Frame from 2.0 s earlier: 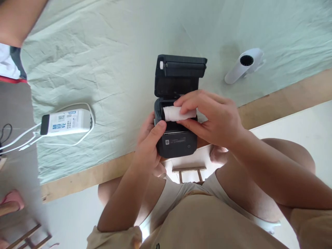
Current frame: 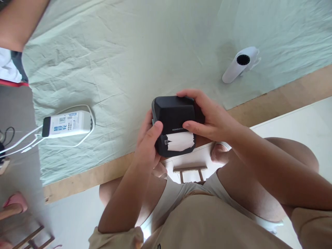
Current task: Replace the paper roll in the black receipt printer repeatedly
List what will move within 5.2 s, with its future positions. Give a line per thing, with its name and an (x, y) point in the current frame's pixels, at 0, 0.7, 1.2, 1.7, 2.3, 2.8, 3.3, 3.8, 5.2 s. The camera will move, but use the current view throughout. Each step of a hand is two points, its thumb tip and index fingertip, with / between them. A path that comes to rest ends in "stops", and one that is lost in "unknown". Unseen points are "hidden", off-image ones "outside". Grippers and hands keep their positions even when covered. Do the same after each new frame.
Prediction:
white paper roll with narrow core: (180, 141) (176, 140) (178, 118) (199, 91) (209, 91) (206, 89) stops
thin paper roll with wide black core: (237, 68) (237, 68) (237, 68) (237, 68) (237, 68) (237, 68) (238, 67) hidden (174, 115)
left hand: (162, 113)/(166, 107) (157, 110)/(160, 116) (160, 108)/(164, 116) (157, 114)/(163, 113) (157, 113)/(165, 110) (158, 113)/(165, 110) (159, 113)/(165, 110) (160, 114)/(164, 113) (161, 113)/(163, 115)
right hand: (180, 125)/(173, 97) (180, 125)/(179, 101) (188, 106)/(187, 110) (201, 97)/(191, 74) (195, 97)/(197, 83) (199, 96)/(200, 75) (227, 76)/(233, 60) unknown

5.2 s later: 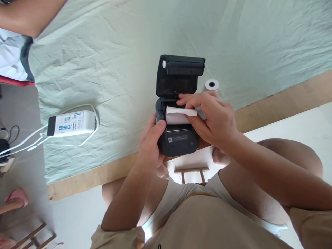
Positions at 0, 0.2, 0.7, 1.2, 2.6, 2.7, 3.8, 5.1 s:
black receipt printer: (177, 127) (177, 128) (175, 125) (176, 126) (178, 124) (178, 123) (177, 123) (177, 121)
thin paper roll with wide black core: (181, 116) (180, 117) (178, 124) (179, 123) (185, 142) (186, 142) (186, 143) (187, 137)
left hand: (166, 114)/(168, 116) (165, 114)/(168, 117) (178, 124)/(168, 114) (183, 135)/(165, 113) (175, 117)/(173, 116) (175, 116)/(173, 116) (178, 121)/(173, 115) (169, 120)/(172, 114)
right hand: (189, 110)/(183, 115) (187, 114)/(187, 120) (183, 147)/(188, 146) (201, 104)/(207, 82) (179, 110)/(210, 116) (178, 110)/(209, 116) (183, 119)/(211, 119) (189, 121)/(215, 122)

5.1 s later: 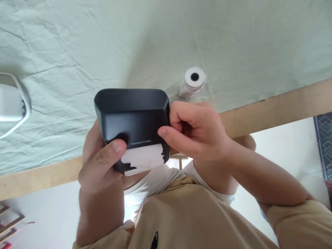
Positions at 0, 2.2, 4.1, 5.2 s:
black receipt printer: (135, 128) (138, 127) (138, 136) (138, 136)
white paper roll with narrow core: (192, 82) (192, 82) (173, 118) (148, 127)
thin paper roll with wide black core: (144, 158) hidden (233, 74) (233, 74)
left hand: (118, 128)/(130, 115) (96, 114)/(125, 107) (102, 119)/(127, 111) (139, 139)/(127, 107)

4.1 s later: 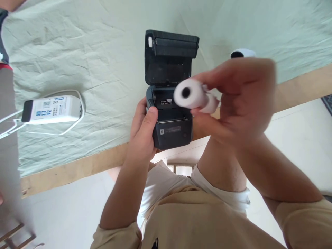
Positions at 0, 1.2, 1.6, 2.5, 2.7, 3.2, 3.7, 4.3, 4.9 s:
white paper roll with narrow core: (195, 97) (172, 114) (177, 133) (176, 134) (176, 134) (175, 132) (173, 133) (173, 111) (240, 75)
left hand: (151, 100)/(160, 100) (170, 118)/(158, 100) (170, 116)/(157, 101) (163, 109)/(160, 101) (162, 112)/(161, 100) (152, 104)/(159, 99) (141, 99)/(156, 100) (144, 99)/(156, 97) (140, 98)/(159, 100)
right hand: (189, 107)/(195, 84) (193, 92)/(202, 48) (179, 107)/(175, 86) (181, 112)/(176, 89) (180, 114)/(176, 88) (178, 114)/(173, 92) (180, 118)/(177, 89) (189, 84)/(194, 81) (228, 81)/(216, 64)

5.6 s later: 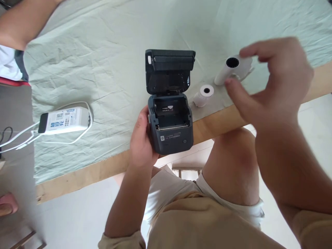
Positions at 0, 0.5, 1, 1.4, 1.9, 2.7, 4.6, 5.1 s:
thin paper roll with wide black core: (228, 71) (239, 66) (173, 110) (168, 120) (171, 121) (175, 137) (172, 120) (171, 119)
left hand: (139, 107)/(159, 108) (140, 107)/(160, 109) (156, 112)/(162, 108) (156, 112)/(162, 109) (172, 127)/(159, 109) (165, 118)/(160, 107) (147, 108)/(158, 108) (154, 111)/(163, 111)
right hand: (220, 83)/(222, 60) (230, 73)/(246, 38) (183, 110)/(172, 110) (177, 122)/(173, 133) (187, 98)/(177, 65) (179, 120)/(205, 125) (184, 98)/(211, 106) (180, 119)/(176, 111)

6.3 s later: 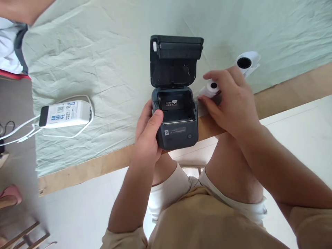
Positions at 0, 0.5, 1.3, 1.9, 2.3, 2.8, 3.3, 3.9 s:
white paper roll with narrow core: (210, 89) (214, 89) (177, 113) (176, 115) (182, 133) stops
left hand: (159, 102)/(168, 101) (161, 103)/(168, 101) (162, 103)/(166, 103) (176, 119)/(165, 101) (173, 114)/(166, 102) (168, 110)/(169, 101) (171, 112)/(170, 104) (149, 101)/(163, 108)
right hand: (202, 99)/(200, 79) (208, 100)/(215, 67) (189, 113)/(190, 126) (194, 98)/(202, 42) (186, 114)/(181, 83) (183, 118)/(180, 86) (183, 117)/(177, 88) (188, 118)/(187, 86)

